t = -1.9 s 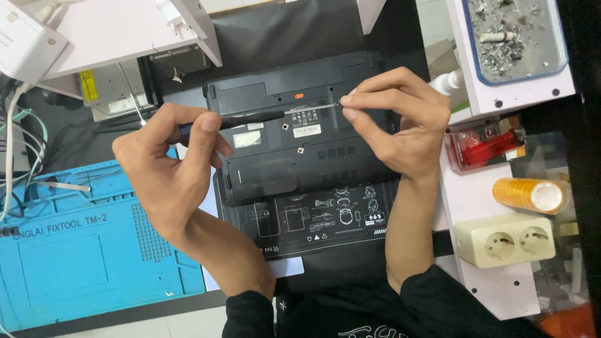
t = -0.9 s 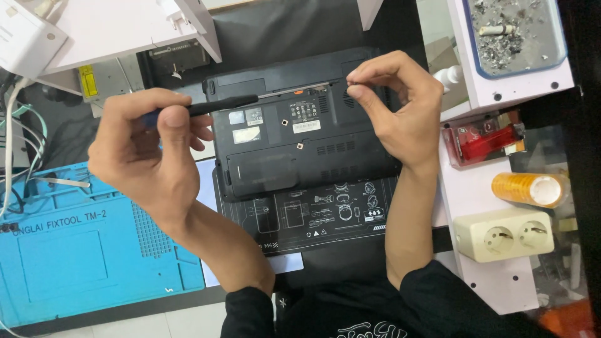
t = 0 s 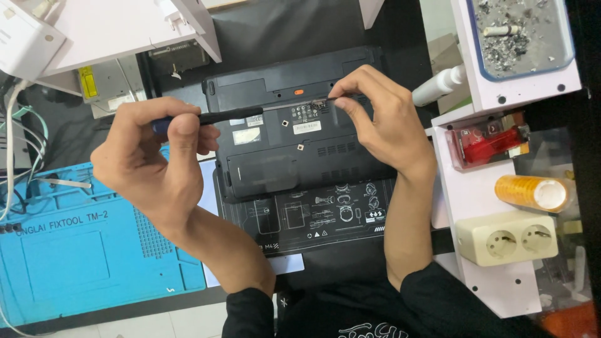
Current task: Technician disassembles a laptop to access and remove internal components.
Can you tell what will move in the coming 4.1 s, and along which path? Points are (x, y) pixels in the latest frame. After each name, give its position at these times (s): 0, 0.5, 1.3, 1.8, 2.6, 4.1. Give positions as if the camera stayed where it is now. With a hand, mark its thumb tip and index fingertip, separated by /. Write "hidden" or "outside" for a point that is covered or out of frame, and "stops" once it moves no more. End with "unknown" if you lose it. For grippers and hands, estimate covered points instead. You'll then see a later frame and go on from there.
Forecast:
blue-handled precision screwdriver: (227, 115) (237, 121) (239, 118) (231, 126) (207, 128) (183, 143)
tiny black screw: (330, 99) (319, 120) (319, 118) (301, 134) (287, 125) hidden
left hand: (187, 103)/(181, 110) (214, 104)/(205, 108) (214, 102)/(211, 112) (213, 110)/(205, 117) (176, 112)/(168, 127) (176, 119)/(164, 127)
right hand: (339, 101)/(339, 96) (324, 120)/(327, 113) (325, 118)/(328, 110) (307, 134)/(308, 127) (294, 124)/(293, 123) (250, 165)/(240, 148)

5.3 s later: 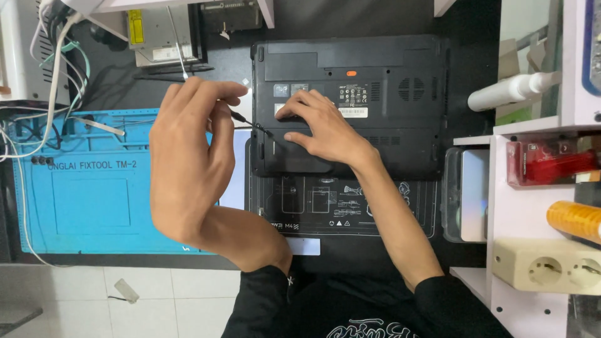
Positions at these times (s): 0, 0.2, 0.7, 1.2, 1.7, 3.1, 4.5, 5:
blue-handled precision screwdriver: (237, 116) (237, 115) (239, 123) (243, 127) hidden (200, 167) (196, 162) (196, 162)
black laptop: (349, 108) (349, 108) (349, 108) (349, 108) (349, 108) (349, 108) (347, 91) (347, 80)
left hand: (224, 105)/(236, 96) (231, 96)/(237, 76) (219, 102)/(232, 82) (241, 111)/(219, 116) (242, 131)/(243, 126) (200, 172)/(197, 179) (273, 122)/(260, 103) (273, 109)/(263, 91)
right hand: (286, 141)/(280, 119) (286, 141)/(279, 119) (285, 142)/(278, 120) (285, 142)/(278, 119) (286, 142)/(277, 116) (289, 144)/(280, 119) (413, 95)/(445, 56) (414, 90)/(446, 54)

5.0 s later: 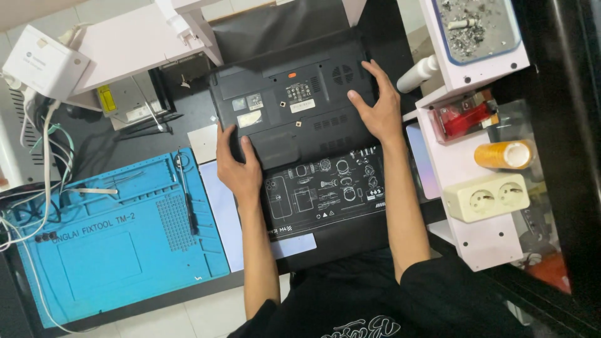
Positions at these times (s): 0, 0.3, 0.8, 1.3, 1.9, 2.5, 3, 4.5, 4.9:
left hand: (244, 138)/(233, 126) (243, 138)/(229, 126) (243, 140)/(230, 127) (249, 139)/(230, 127) (244, 140)/(229, 127) (243, 138)/(229, 126) (242, 138)/(226, 125) (241, 133)/(218, 122) (236, 136)/(219, 125)
right hand: (351, 95)/(365, 62) (370, 99)/(379, 83) (370, 106)/(377, 90) (369, 109)/(379, 89) (369, 103)/(378, 83) (368, 104)/(375, 84) (369, 104)/(377, 84) (362, 99)/(379, 69) (356, 99)/(379, 65)

